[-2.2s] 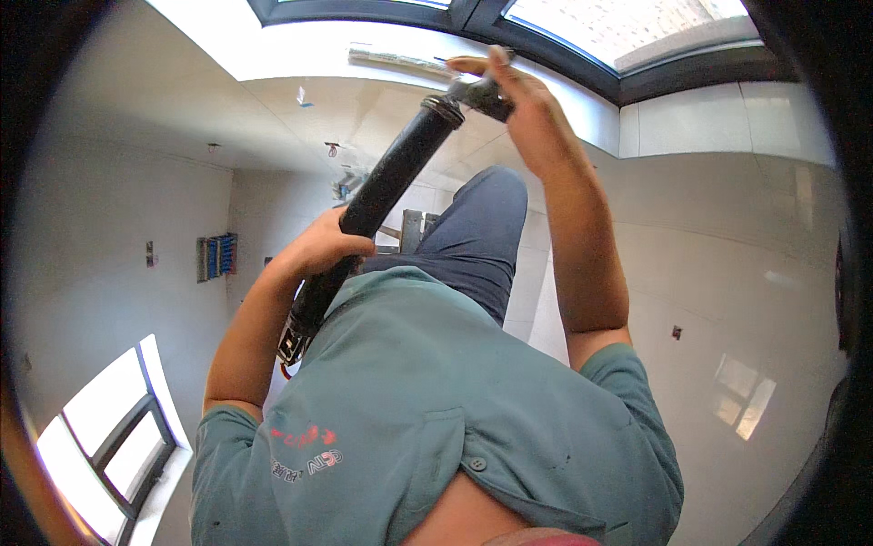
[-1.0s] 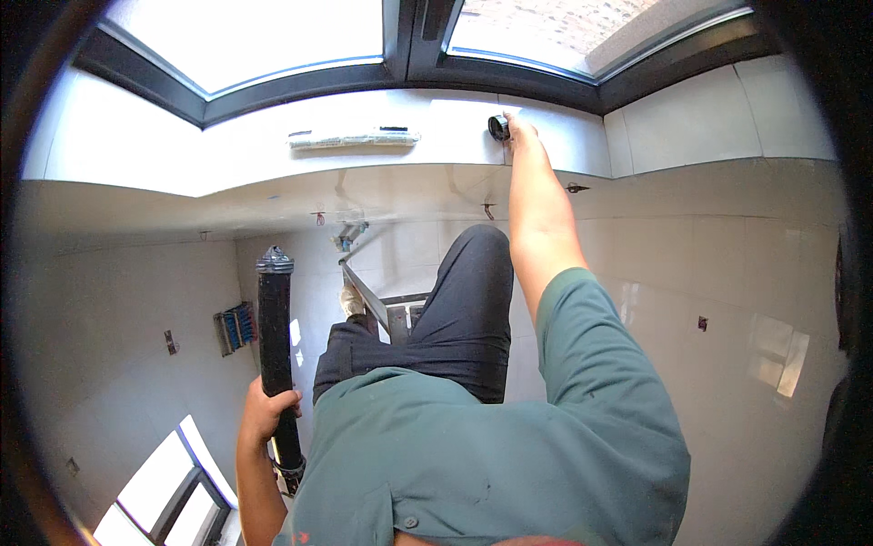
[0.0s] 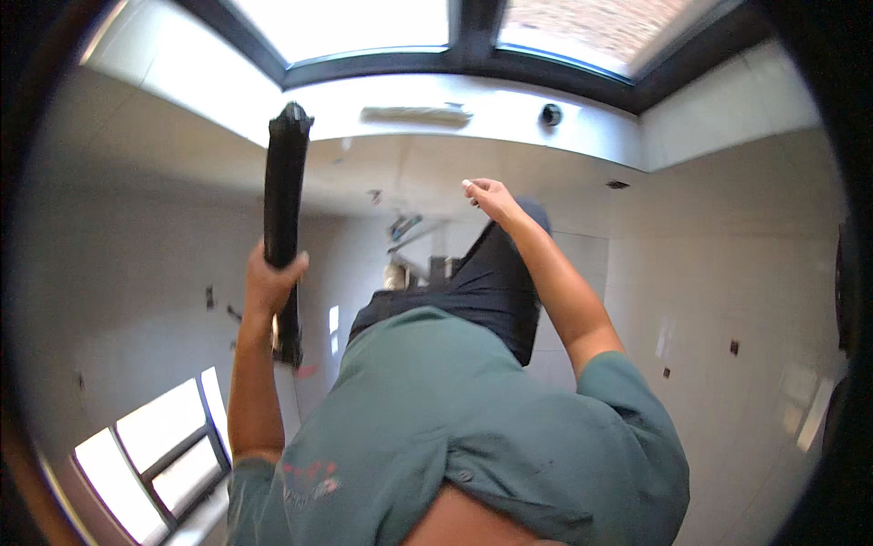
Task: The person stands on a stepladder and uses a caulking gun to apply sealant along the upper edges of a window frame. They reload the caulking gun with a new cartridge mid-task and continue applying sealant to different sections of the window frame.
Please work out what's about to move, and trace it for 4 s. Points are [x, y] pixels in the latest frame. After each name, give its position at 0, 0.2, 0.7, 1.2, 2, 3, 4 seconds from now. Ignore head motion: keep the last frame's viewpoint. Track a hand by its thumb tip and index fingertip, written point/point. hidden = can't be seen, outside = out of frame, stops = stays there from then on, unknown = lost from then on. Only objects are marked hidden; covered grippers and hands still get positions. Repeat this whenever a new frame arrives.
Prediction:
black caulking gun: [281, 243] [200, 237] [231, 250] [263, 223] [282, 201] [387, 301] [411, 307]
crumpled spent sealant cartridge: [292, 115] [92, 170] [98, 210] [109, 250] [120, 175] [461, 305] [409, 392]
left hand: [305, 260]/[291, 256] [232, 227]/[224, 229] [185, 252]/[197, 239] [284, 224]/[268, 221] [305, 214]/[286, 212] [384, 327]/[375, 295] [405, 337]/[400, 306]
right hand: [463, 185]/[464, 192] [379, 270]/[384, 256] [343, 257]/[349, 239] [361, 279]/[369, 280] [368, 302]/[369, 296] [460, 374]/[379, 265] [475, 373]/[442, 297]

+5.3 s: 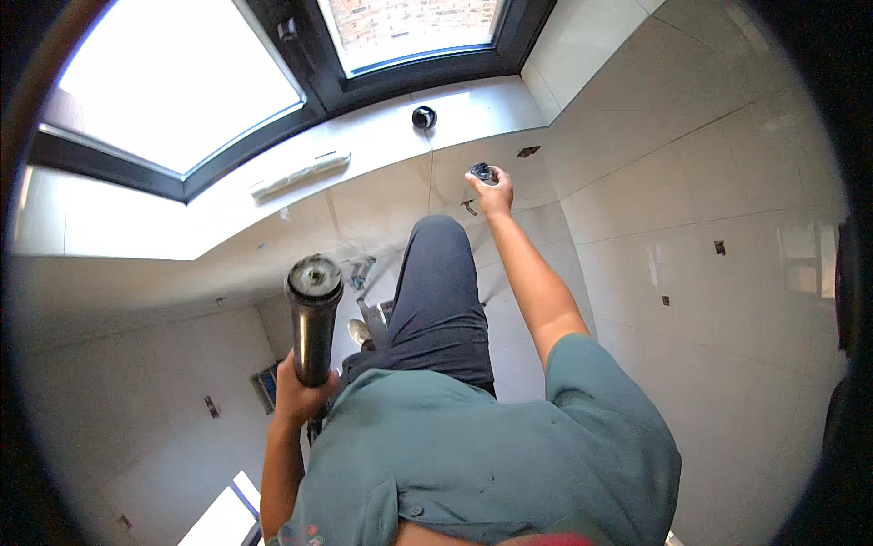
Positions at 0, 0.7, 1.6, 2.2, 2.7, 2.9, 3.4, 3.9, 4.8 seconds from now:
black caulking gun: [312, 355] [289, 342] [241, 372] [251, 384] [255, 373] [246, 371] [262, 364] [268, 373] [272, 390]
crumpled spent sealant cartridge: [482, 175] [519, 119] stops
left hand: [334, 376]/[318, 362] [315, 362]/[301, 355] [273, 373]/[264, 378] [282, 389]/[270, 388] [283, 378]/[273, 379] [277, 376]/[263, 376] [288, 376]/[272, 373] [310, 385]/[294, 368] [316, 415]/[307, 392]
right hand: [466, 175]/[487, 167] [501, 140]/[540, 144] [394, 218]/[418, 188] [400, 143]/[436, 107] [420, 148]/[463, 86] [370, 230]/[395, 155] [258, 377]/[232, 284] [228, 363]/[229, 342] [258, 375]/[235, 341]

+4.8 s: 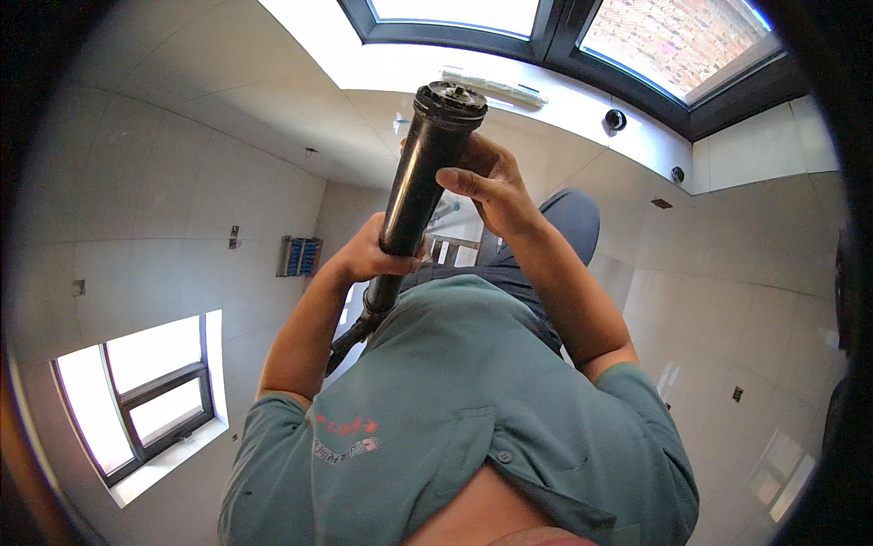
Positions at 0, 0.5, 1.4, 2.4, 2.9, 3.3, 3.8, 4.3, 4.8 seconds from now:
black caulking gun: [408, 216] [409, 239] [408, 236] [322, 124] [435, 130] [580, 174] [569, 171] [564, 130] [539, 96]
left hand: [416, 272]/[420, 247] [418, 291]/[423, 267] [413, 284]/[420, 260] [386, 123]/[367, 105] [480, 169]/[456, 148] [472, 234]/[457, 193] [462, 256]/[444, 203] [448, 244]/[448, 203] outside
right hand: [442, 181]/[426, 143] [418, 251]/[413, 185] [447, 217]/[416, 179] [404, 231]/[425, 214] [424, 235]/[442, 234] [462, 240]/[463, 235] [464, 258]/[457, 245] [463, 248]/[459, 243] [472, 232]/[474, 230]

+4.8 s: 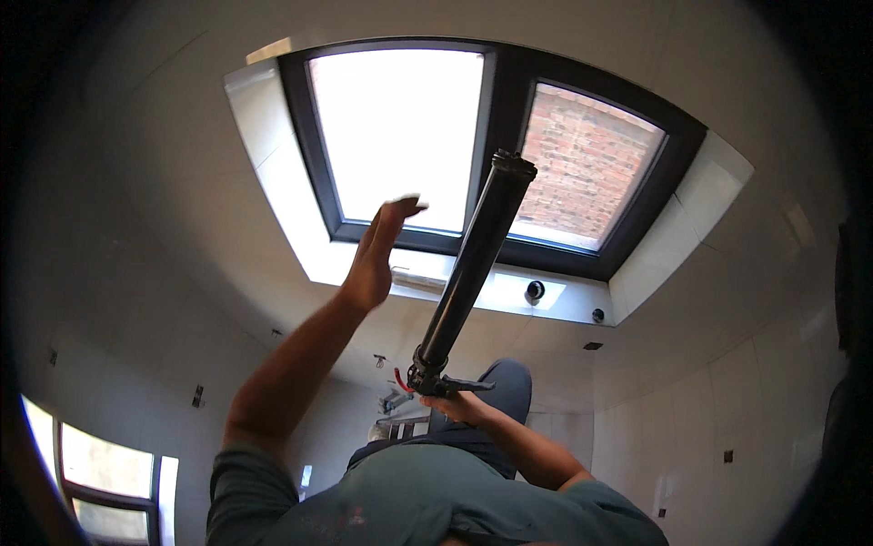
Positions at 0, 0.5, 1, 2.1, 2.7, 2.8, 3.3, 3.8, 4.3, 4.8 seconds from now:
black caulking gun: [464, 287] [433, 308] [429, 320] [442, 352] [477, 332] [483, 336] [491, 331] [561, 359] [618, 371] [557, 326]
left hand: [388, 221]/[416, 203] [447, 172]/[490, 205] [462, 233]/[496, 224] [467, 280]/[522, 275] [358, 295]/[499, 238] [358, 308]/[498, 243] [490, 340]/[506, 296] [417, 322]/[413, 321] [351, 335]/[348, 336] [409, 347]/[391, 311]
right hand: [420, 400]/[423, 400] [418, 411]/[423, 407] [414, 403]/[420, 401] [419, 393]/[432, 394] [421, 392]/[428, 391] [422, 393]/[428, 389] [415, 403]/[421, 398] [443, 393]/[449, 393] [495, 401]/[504, 409] [455, 391]/[456, 392]

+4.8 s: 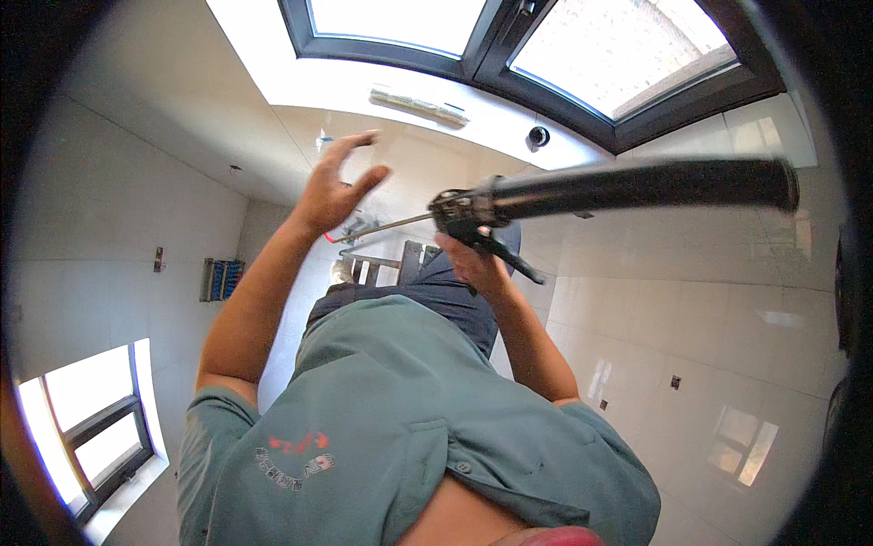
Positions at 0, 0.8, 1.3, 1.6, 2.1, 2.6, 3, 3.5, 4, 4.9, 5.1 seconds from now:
black caulking gun: [573, 191] [238, 227] [247, 273] [252, 254] [283, 194] [321, 190] [298, 180] [234, 247] [224, 259] [254, 255] [256, 253]
black nozzle cap: [537, 138] [537, 138] [537, 138] [537, 138] [537, 138] [537, 138] [537, 138] [537, 138] [537, 138] [544, 148] [521, 144]
silver foil sealant cartridge: [419, 105] [419, 105] [418, 116] [421, 124] [397, 72] [495, 65] outside hidden hidden hidden hidden
left hand: [387, 184]/[366, 135] [258, 237]/[246, 233] [261, 286]/[249, 283] [265, 269]/[253, 263] [283, 221]/[273, 203] [313, 217]/[305, 195] [305, 208]/[293, 192] [258, 274]/[247, 268] [252, 292]/[242, 284] [269, 285]/[255, 269] [269, 287]/[256, 272]
right hand: [437, 241]/[437, 241] [428, 151]/[440, 126] [428, 123]/[433, 112] [422, 128]/[425, 125] [429, 106]/[424, 75] [526, 67]/[476, 33] [406, 83]/[385, 73] [509, 170]/[531, 165] [514, 136]/[543, 138] [500, 137]/[519, 140] [503, 134]/[510, 141]

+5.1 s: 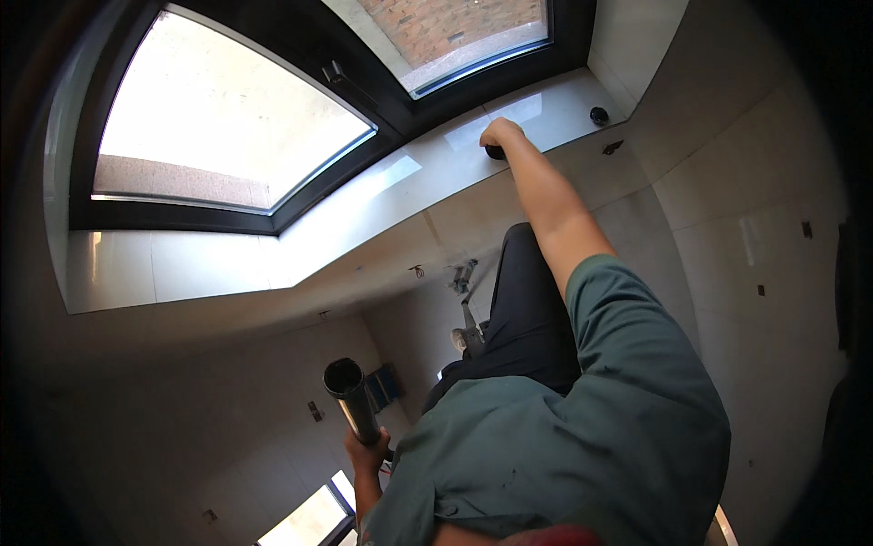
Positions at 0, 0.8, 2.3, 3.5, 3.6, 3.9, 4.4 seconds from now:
black caulking gun: [359, 414] [358, 413] [355, 350] [371, 391] [369, 391] [372, 383] [378, 399]
black nozzle cap: [495, 149] [484, 131] [216, 486] outside outside outside outside
left hand: [384, 430]/[368, 425] [383, 428]/[369, 425] [375, 382]/[355, 362] [396, 443]/[395, 420] [396, 442]/[394, 420] [398, 438]/[391, 420] [405, 454]/[401, 433]
right hand: [478, 147]/[491, 143] [486, 124]/[487, 121] [245, 468]/[151, 323] [244, 507]/[108, 372] [258, 502]/[109, 359] [275, 469]/[166, 304] [309, 511]/[160, 354]

